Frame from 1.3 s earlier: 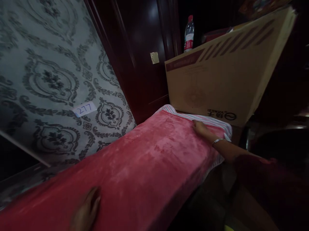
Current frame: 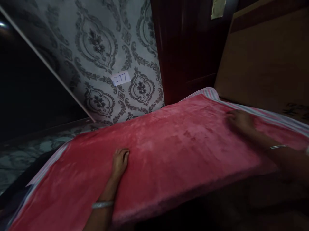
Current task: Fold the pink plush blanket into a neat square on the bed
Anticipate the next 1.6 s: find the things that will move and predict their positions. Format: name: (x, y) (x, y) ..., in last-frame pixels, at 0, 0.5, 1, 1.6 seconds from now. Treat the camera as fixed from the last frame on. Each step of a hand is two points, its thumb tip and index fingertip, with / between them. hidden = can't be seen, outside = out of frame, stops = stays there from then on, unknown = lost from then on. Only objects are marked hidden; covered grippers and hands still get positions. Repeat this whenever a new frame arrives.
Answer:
right hand: (226, 117)/(223, 115) (162, 139)/(159, 139) (163, 140)/(162, 143) (162, 138)/(161, 140)

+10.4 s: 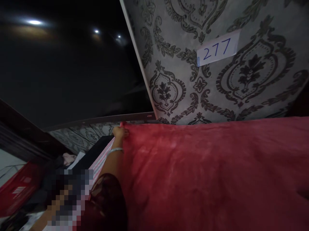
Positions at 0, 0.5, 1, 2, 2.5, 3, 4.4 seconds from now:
pink plush blanket: (220, 180) (219, 182) (261, 191) (285, 174) (294, 169) (291, 177) outside
left hand: (123, 128)/(125, 128) (134, 131)/(129, 128) unknown

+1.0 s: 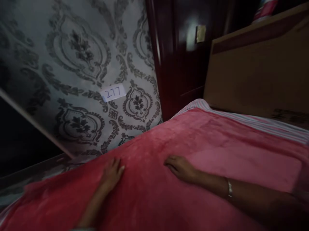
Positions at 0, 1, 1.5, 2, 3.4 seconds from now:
pink plush blanket: (157, 180) (169, 159) (169, 154) (171, 159) (176, 199)
right hand: (168, 166)/(163, 167) (197, 112)/(196, 105) (194, 102)/(193, 104) (200, 109)/(197, 106) (293, 135)/(288, 135)

